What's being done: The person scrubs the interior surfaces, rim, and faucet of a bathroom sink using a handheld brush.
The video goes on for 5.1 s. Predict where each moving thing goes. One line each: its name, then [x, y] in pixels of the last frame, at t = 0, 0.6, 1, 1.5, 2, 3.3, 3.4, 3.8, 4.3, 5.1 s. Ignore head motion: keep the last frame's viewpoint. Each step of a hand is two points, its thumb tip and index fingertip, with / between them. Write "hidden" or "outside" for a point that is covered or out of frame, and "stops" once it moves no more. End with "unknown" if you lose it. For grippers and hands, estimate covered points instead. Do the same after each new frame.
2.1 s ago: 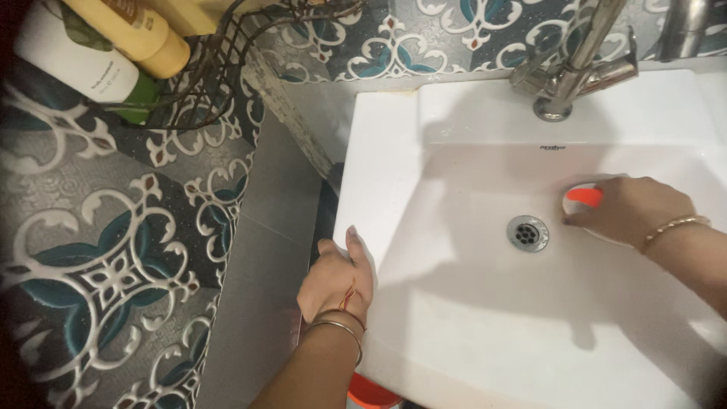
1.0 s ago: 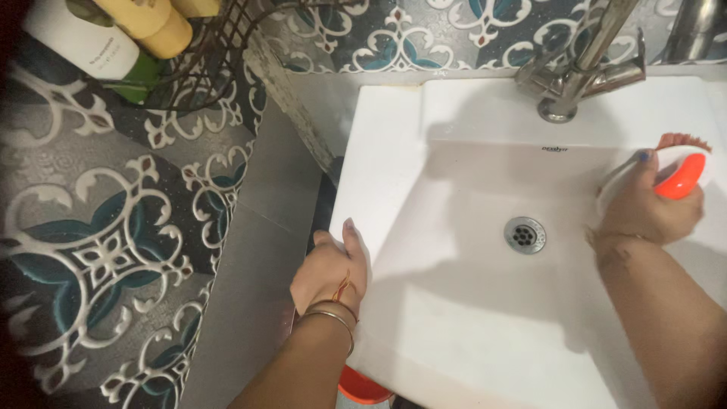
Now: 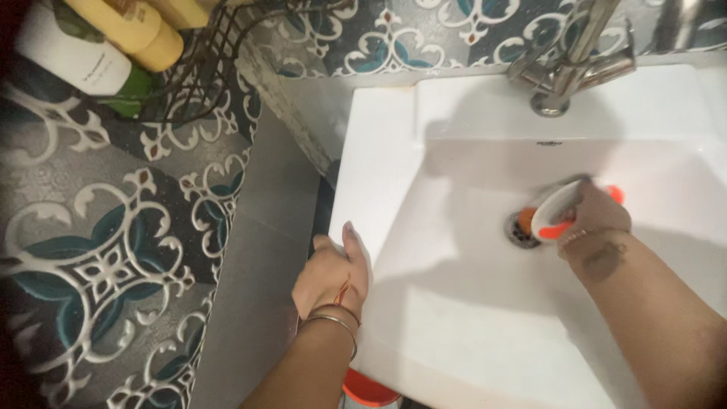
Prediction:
orange and white scrub brush: [567, 209] [590, 184] [505, 185] [523, 163] [605, 197] [546, 199] [580, 202] [522, 193] [500, 173] [464, 171]
left hand: [347, 226]/[330, 254] [350, 228]/[328, 253] [347, 227]/[323, 248] [346, 228]/[322, 249] [348, 227]/[323, 248] [347, 229]/[326, 255] [349, 227]/[325, 250] [350, 226]/[317, 240] [349, 228]/[326, 252] [348, 229]/[322, 252]
right hand: [585, 177]/[575, 186] [562, 171]/[575, 177] [483, 195]/[502, 188] [481, 166]/[501, 166] [556, 209]/[577, 208] [516, 208]/[518, 208] [528, 208]/[534, 200] [483, 208]/[494, 206] [457, 197]/[480, 196] [430, 193]/[457, 199]

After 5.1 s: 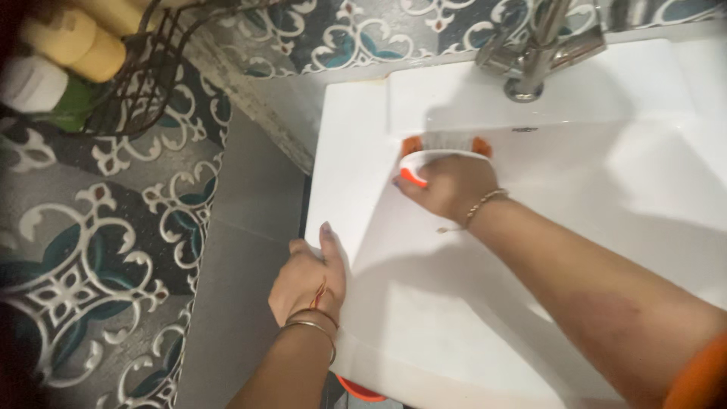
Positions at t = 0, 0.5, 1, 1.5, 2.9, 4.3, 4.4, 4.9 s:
orange and white scrub brush: [443, 157] [539, 149] [561, 163] [449, 151] [562, 118] [536, 207] [538, 184] [473, 228]
left hand: [324, 227]/[303, 251] [323, 225]/[301, 249] [325, 224]/[297, 242] [322, 227]/[304, 252] [320, 227]/[295, 247] [322, 221]/[303, 247] [321, 220]/[303, 248] [319, 222]/[287, 219]
right hand: [409, 182]/[438, 186] [499, 170]/[522, 178] [512, 178]/[536, 183] [411, 177]/[438, 180] [598, 64]/[570, 94] [516, 215]/[531, 227] [507, 188]/[526, 190] [464, 241]/[468, 233]

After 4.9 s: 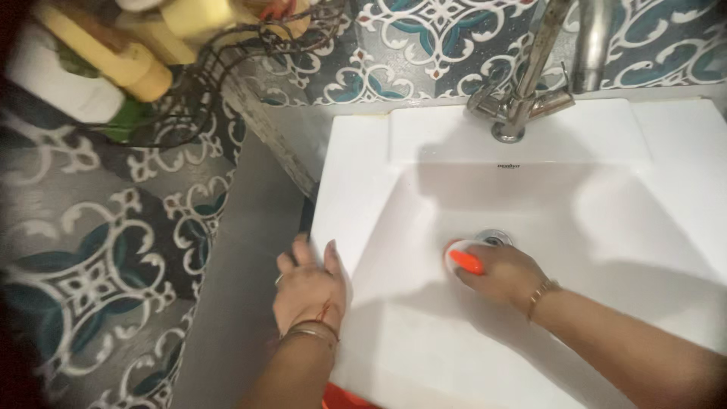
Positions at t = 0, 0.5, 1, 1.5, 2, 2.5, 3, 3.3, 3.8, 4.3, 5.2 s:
orange and white scrub brush: [469, 261] [545, 218] [473, 163] [494, 173] [596, 152] [581, 129] [635, 127] outside [637, 90] [664, 101] [581, 97]
chrome faucet handle: [482, 103] [482, 103] [482, 103] [482, 103] [482, 103] [482, 103] [482, 103] [482, 103] [482, 103] [482, 103] [484, 121]
left hand: [329, 248]/[299, 244] [386, 249]/[355, 181] [391, 234]/[348, 173] [391, 231]/[346, 169] [393, 228]/[344, 171] [392, 233]/[340, 173] [391, 233]/[336, 176] [392, 233]/[338, 172] [393, 232]/[342, 169] [394, 232]/[339, 170] [481, 107]/[472, 100]
right hand: [460, 274]/[465, 266] [554, 214]/[553, 212] [460, 163]/[483, 161] [481, 175]/[508, 176] [596, 122]/[596, 163] [565, 112]/[577, 111] [611, 108]/[650, 119] outside [634, 78]/[631, 78] [662, 64]/[684, 69] [547, 108]/[584, 100]

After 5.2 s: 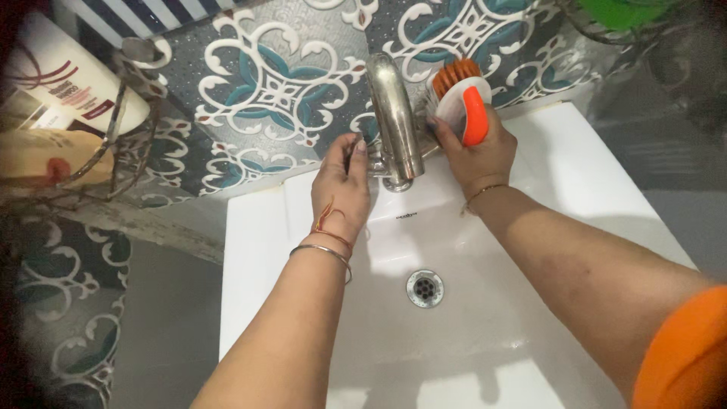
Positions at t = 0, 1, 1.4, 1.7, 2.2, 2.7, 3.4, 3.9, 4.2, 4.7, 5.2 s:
orange and white scrub brush: [461, 105] [474, 104] [468, 97] [468, 131] [466, 142] [487, 125] [547, 104] [553, 88] [509, 97] [505, 76] [522, 70]
chrome faucet handle: [366, 161] [354, 164] [354, 164] [354, 164] [351, 169] [364, 159] [358, 161] stops
left hand: [362, 145]/[356, 136] [407, 222]/[409, 222] [407, 208]/[423, 202] [401, 227]/[407, 221] [374, 177]/[355, 168] [366, 130]/[355, 141] [324, 283]/[278, 234] [321, 275]/[275, 234] stops
right hand: [433, 123]/[466, 106] [441, 119]/[469, 122] [438, 115]/[465, 119] [456, 114]/[484, 110] [454, 114]/[487, 115] [479, 97]/[506, 103] [556, 71]/[576, 87] [568, 60]/[563, 67] [484, 89]/[516, 72] [477, 80]/[513, 47] [518, 49]/[538, 51]

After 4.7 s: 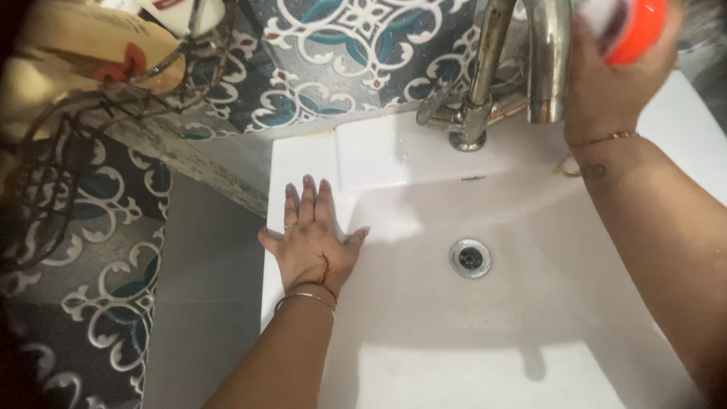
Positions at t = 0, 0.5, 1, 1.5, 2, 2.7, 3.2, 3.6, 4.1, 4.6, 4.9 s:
orange and white scrub brush: [621, 28] [638, 24] [646, 25] [642, 29] [640, 35] [594, 17] [572, 20] [627, 19] [641, 18] [657, 32] [568, 34]
right hand: [584, 30]/outside outside/[663, 3] outside [682, 4]/[675, 20] [628, 0]/outside [563, 35]/[588, 33] [545, 28]/[565, 32] [599, 3]/[605, 19] [606, 12]/[616, 9] [636, 34]/[643, 20] [552, 40]/[568, 42]

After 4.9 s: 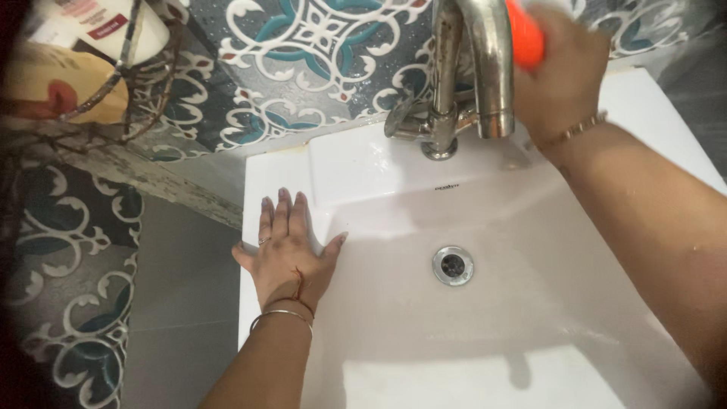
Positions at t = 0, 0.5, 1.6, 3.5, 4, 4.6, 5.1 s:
orange and white scrub brush: [524, 36] [543, 13] [544, 16] [522, 49] [550, 27] [540, 29] [519, 30]
right hand: [509, 43]/[525, 44] [531, 15]/[541, 14] [522, 10]/[538, 19] [497, 60]/[512, 72] [525, 22]/[527, 34] [530, 31]/[533, 41] [537, 15]/[536, 35]

